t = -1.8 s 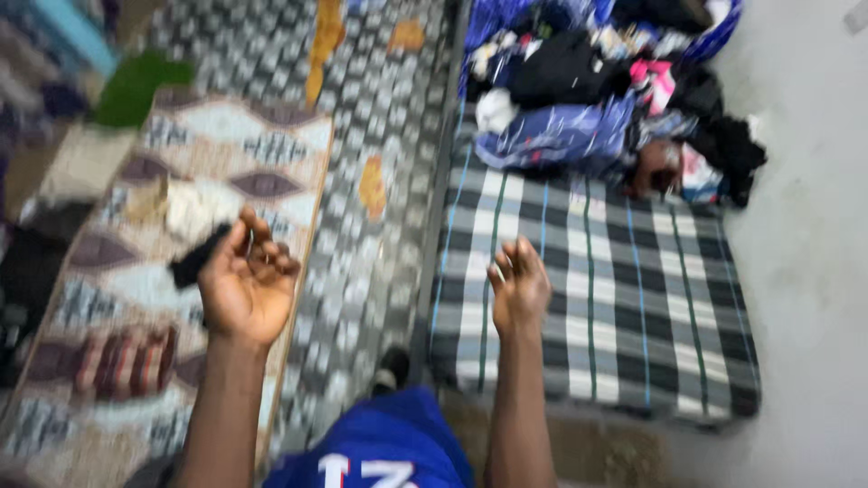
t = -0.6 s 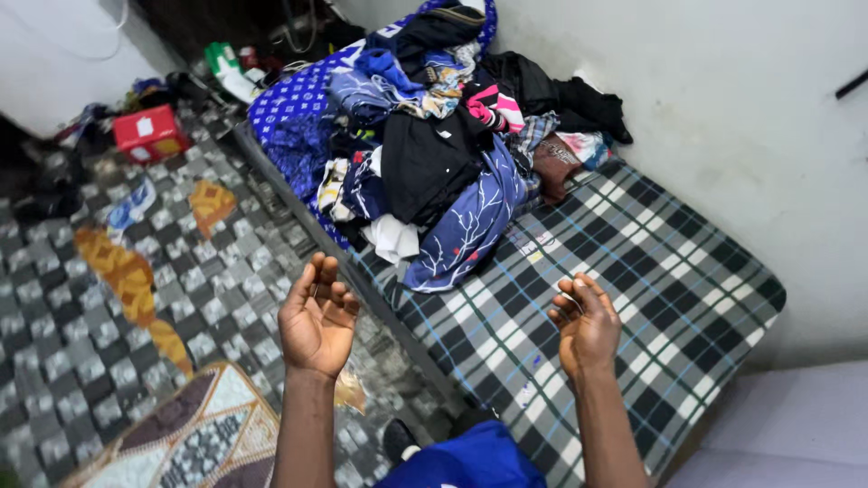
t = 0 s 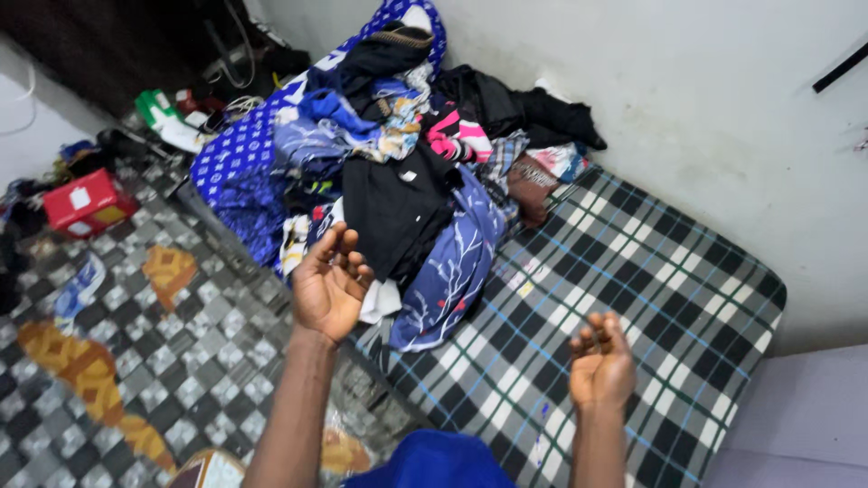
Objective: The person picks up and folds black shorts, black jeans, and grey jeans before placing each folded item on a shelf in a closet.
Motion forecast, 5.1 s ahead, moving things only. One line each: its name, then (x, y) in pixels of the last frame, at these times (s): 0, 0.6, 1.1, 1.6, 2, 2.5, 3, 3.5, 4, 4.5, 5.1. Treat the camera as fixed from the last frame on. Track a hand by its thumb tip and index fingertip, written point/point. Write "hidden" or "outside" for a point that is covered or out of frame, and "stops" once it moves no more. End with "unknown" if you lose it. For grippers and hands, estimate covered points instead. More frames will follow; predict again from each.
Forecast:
black jeans: (491, 104) (491, 104) (491, 104) (503, 108) (494, 140) (641, 371) (659, 408) outside outside outside (508, 480)
left hand: (325, 233)/(337, 226) (427, 143)/(431, 144) (449, 218)/(445, 181) (447, 222)/(440, 206) (440, 206)/(434, 203) (493, 245)/(493, 235) (619, 361)/(631, 329) outside outside outside (483, 470)/(488, 473)
right hand: (614, 321)/(610, 314) (571, 288)/(567, 283) (551, 174)/(544, 178) (523, 134)/(529, 141) (498, 147)/(515, 155) (625, 372)/(625, 384) outside/(777, 467) outside outside outside outside

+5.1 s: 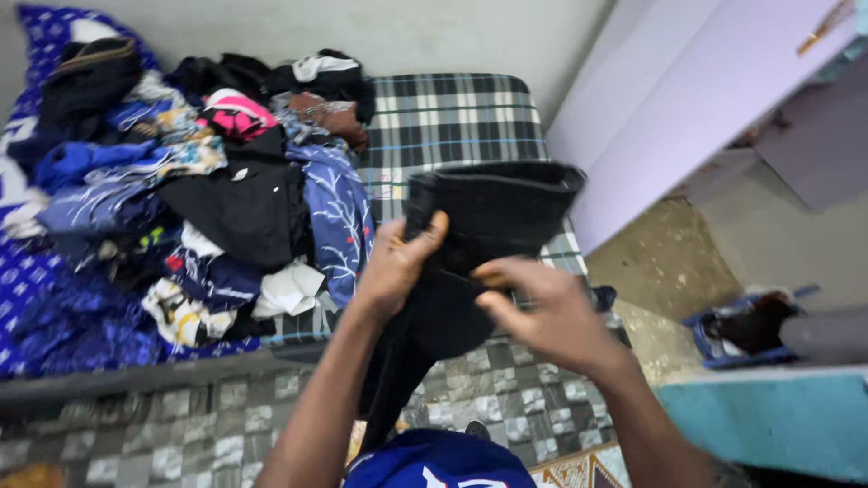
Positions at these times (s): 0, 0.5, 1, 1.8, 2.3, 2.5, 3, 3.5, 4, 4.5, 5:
black jeans: (475, 244) (534, 243) (566, 250) (539, 222) (508, 103) (484, 146) (481, 179) (477, 195) (484, 204) (485, 211) (498, 217)
left hand: (444, 225)/(453, 232) (488, 221)/(500, 209) (558, 172)/(529, 208) (514, 158)/(515, 182) outside (431, 69)/(425, 87) (457, 215)/(455, 221) (472, 261)/(443, 262) (478, 255)/(464, 267) (488, 252)/(478, 268) (503, 281)/(485, 287)
right hand: (488, 310)/(494, 283) (563, 277)/(562, 234) (631, 296)/(612, 259) (611, 267)/(602, 238) (576, 85)/(582, 69) (548, 104)/(548, 97) (526, 228)/(529, 223) (515, 256)/(523, 259) (522, 252)/(534, 262) (520, 251)/(527, 259) (534, 237)/(533, 254)

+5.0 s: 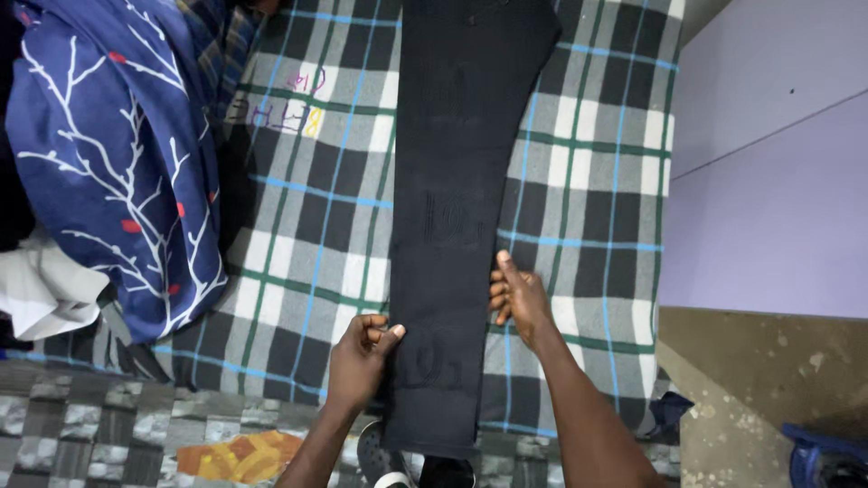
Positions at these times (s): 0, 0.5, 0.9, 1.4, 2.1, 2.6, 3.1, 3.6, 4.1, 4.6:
black jeans: (453, 203) (456, 206) (436, 254) (426, 202) (450, 176) (449, 170) (438, 172) (446, 176) (451, 170) (454, 160)
left hand: (403, 331)/(384, 320) (418, 373)/(399, 379) outside (364, 279)/(393, 278) (447, 135)/(416, 97) (428, 74)/(382, 50) (390, 37)/(370, 40) (401, 53)/(378, 39) (390, 113)/(381, 101) (391, 212)/(380, 182)
right hand: (503, 256)/(493, 280) (449, 349)/(471, 328) (430, 465)/(426, 466) (453, 286)/(442, 276) (422, 83)/(437, 37) (439, 58)/(446, 34) (470, 26)/(476, 19) (437, 60)/(468, 28) (456, 78)/(477, 54) (433, 215)/(452, 177)

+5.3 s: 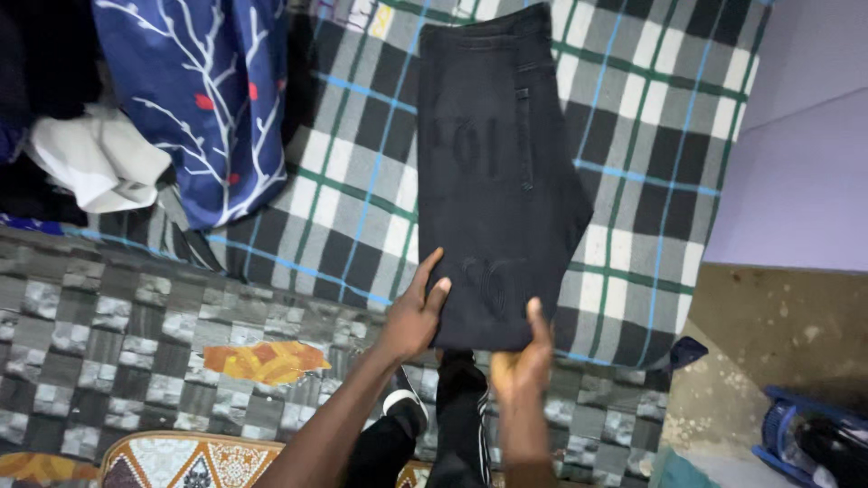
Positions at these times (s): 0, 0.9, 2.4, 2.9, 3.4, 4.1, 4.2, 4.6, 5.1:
black jeans: (499, 183) (494, 178) (476, 161) (474, 159) (433, 354) outside outside outside outside
left hand: (444, 279)/(435, 247) (471, 159)/(507, 205) (425, 127)/(404, 133) (428, 126)/(405, 152) (370, 312)/(398, 323) outside outside outside outside
right hand: (532, 304)/(539, 292) (528, 218)/(501, 214) (485, 118)/(510, 76) (501, 137)/(537, 120) (493, 348)/(509, 314) outside outside outside outside

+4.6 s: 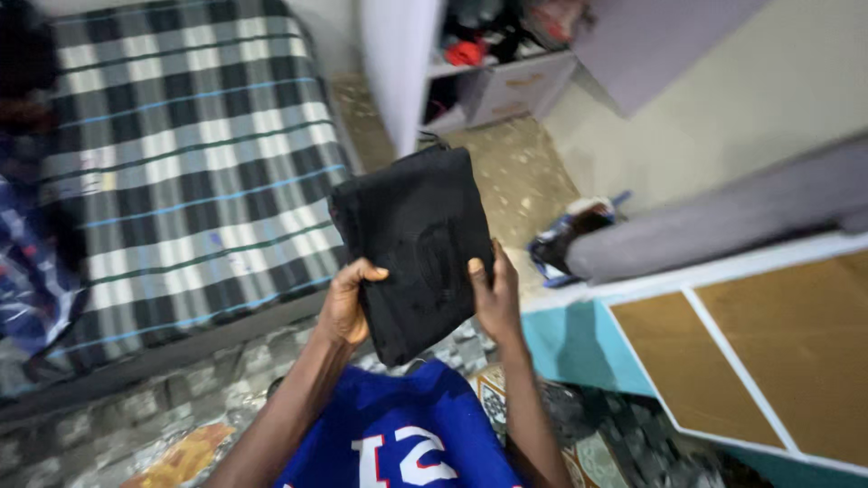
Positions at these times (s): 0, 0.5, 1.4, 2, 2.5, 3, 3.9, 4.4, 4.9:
black jeans: (414, 251) (500, 201) (523, 87) (500, 35) (466, 1) outside outside (467, 4) (485, 1)
left hand: (380, 277)/(398, 270) (507, 187)/(524, 181) outside outside outside outside outside outside outside
right hand: (467, 265)/(493, 235) (645, 212)/(623, 198) (624, 38)/(615, 35) outside outside outside outside outside outside

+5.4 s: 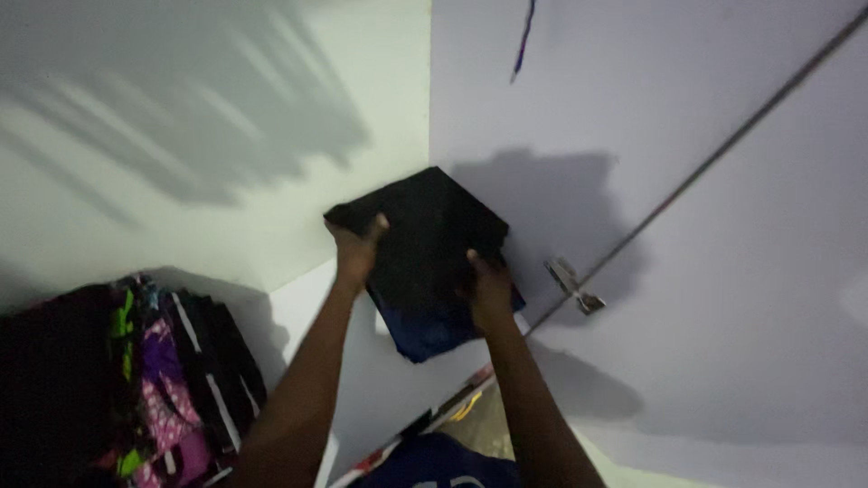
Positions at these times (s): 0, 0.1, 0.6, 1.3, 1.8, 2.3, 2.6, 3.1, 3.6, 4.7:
black jeans: (423, 241) (429, 234) (428, 245) (440, 229) (435, 133) (435, 133) hidden hidden hidden hidden
left hand: (384, 215)/(348, 201) (391, 222)/(350, 204) (377, 222)/(339, 213) (380, 307)/(394, 299) outside outside outside outside outside outside
right hand: (461, 265)/(482, 241) (469, 252)/(489, 242) (453, 225)/(473, 204) (463, 217)/(476, 197) (425, 258)/(440, 237) outside outside outside outside outside

